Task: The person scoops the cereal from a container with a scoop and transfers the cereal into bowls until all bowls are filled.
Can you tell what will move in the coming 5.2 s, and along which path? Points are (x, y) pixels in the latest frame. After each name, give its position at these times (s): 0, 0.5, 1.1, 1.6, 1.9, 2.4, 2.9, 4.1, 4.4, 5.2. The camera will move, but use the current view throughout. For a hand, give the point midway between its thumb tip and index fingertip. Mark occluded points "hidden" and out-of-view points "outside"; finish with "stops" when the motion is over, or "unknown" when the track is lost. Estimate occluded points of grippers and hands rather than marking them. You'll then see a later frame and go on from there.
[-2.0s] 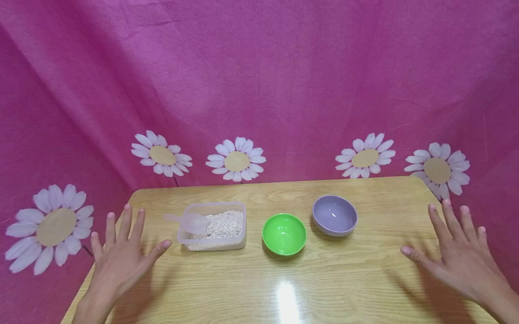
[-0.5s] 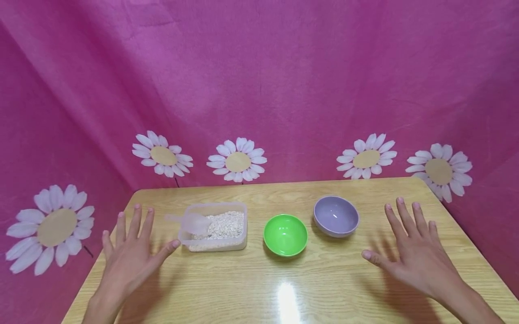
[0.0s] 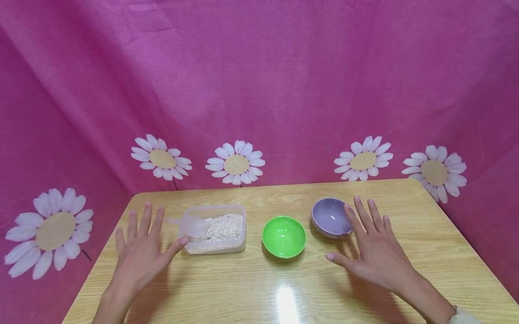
translucent plastic scoop: (191, 225) (191, 225) (191, 225) (191, 225) (193, 226) (193, 227) (193, 228) (193, 225) (193, 223) (202, 212)
right hand: (337, 226) (297, 226) (261, 227) (241, 232) (237, 233) (242, 228) (244, 226) (244, 227) (245, 226) (280, 220)

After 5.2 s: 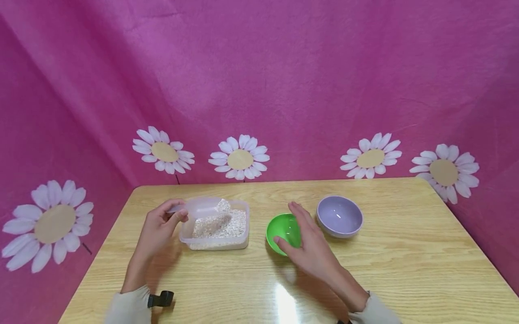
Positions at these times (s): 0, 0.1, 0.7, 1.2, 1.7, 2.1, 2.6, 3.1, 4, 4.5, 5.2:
translucent plastic scoop: (204, 208) (210, 207) (242, 207) (262, 211) (274, 221) (273, 220) (262, 217) (236, 209) (200, 211) (195, 215) (204, 222)
left hand: (195, 207) (200, 206) (233, 205) (254, 208) (268, 216) (268, 215) (255, 213) (227, 208) (191, 211) (185, 213) (200, 217)
right hand: (284, 218) (290, 220) (298, 230) (300, 232) (300, 230) (300, 231) (300, 227) (282, 221) (249, 226) (246, 226) (247, 222)

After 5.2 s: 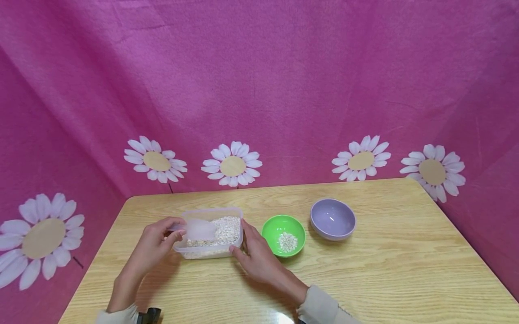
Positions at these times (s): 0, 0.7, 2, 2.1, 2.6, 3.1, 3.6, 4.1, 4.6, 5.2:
translucent plastic scoop: (197, 229) (208, 230) (191, 219) (193, 217) (219, 215) (243, 215) (259, 220) (266, 226) (263, 225) (237, 219)
left hand: (193, 225) (203, 226) (182, 219) (184, 218) (210, 214) (234, 213) (253, 217) (261, 222) (257, 221) (227, 219)
right hand: (241, 228) (241, 228) (254, 220) (258, 219) (280, 218) (290, 223) (294, 233) (294, 233) (294, 233) (290, 228)

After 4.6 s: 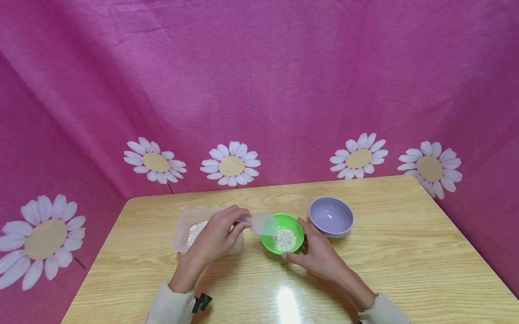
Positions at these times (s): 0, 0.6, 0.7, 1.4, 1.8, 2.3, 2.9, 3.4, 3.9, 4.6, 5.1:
translucent plastic scoop: (261, 223) (236, 218) (230, 218) (195, 223) (191, 225) (190, 230) (200, 233) (208, 233) (209, 232) (198, 225) (192, 218)
left hand: (255, 220) (226, 218) (221, 218) (188, 223) (182, 224) (183, 226) (195, 229) (206, 230) (204, 229) (193, 225) (184, 220)
right hand: (293, 232) (289, 226) (285, 225) (253, 225) (242, 231) (239, 230) (239, 227) unknown

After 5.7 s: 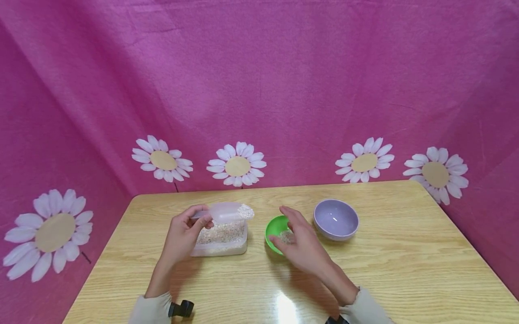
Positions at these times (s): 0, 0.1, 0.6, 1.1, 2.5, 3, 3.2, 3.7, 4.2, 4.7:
translucent plastic scoop: (225, 212) (232, 211) (255, 215) (265, 221) (263, 217) (230, 215) (214, 218) (199, 222) (196, 231) (208, 231)
left hand: (217, 213) (223, 213) (247, 212) (258, 216) (255, 213) (221, 214) (209, 217) (191, 223) (191, 226) (205, 227)
right hand: (278, 219) (282, 219) (293, 227) (294, 233) (295, 233) (281, 225) (269, 227) (247, 234) (243, 230) (245, 227)

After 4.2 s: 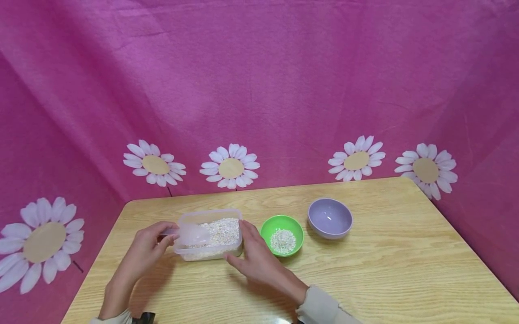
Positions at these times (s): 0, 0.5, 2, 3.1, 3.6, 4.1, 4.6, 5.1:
translucent plastic scoop: (191, 235) (203, 235) (193, 222) (241, 218) (258, 223) (262, 225) (260, 221) (248, 222)
left hand: (185, 230) (199, 230) (185, 223) (234, 216) (251, 220) (257, 221) (254, 218) (238, 218)
right hand: (238, 232) (240, 229) (245, 225) (282, 221) (293, 229) (293, 234) (294, 234) (291, 229)

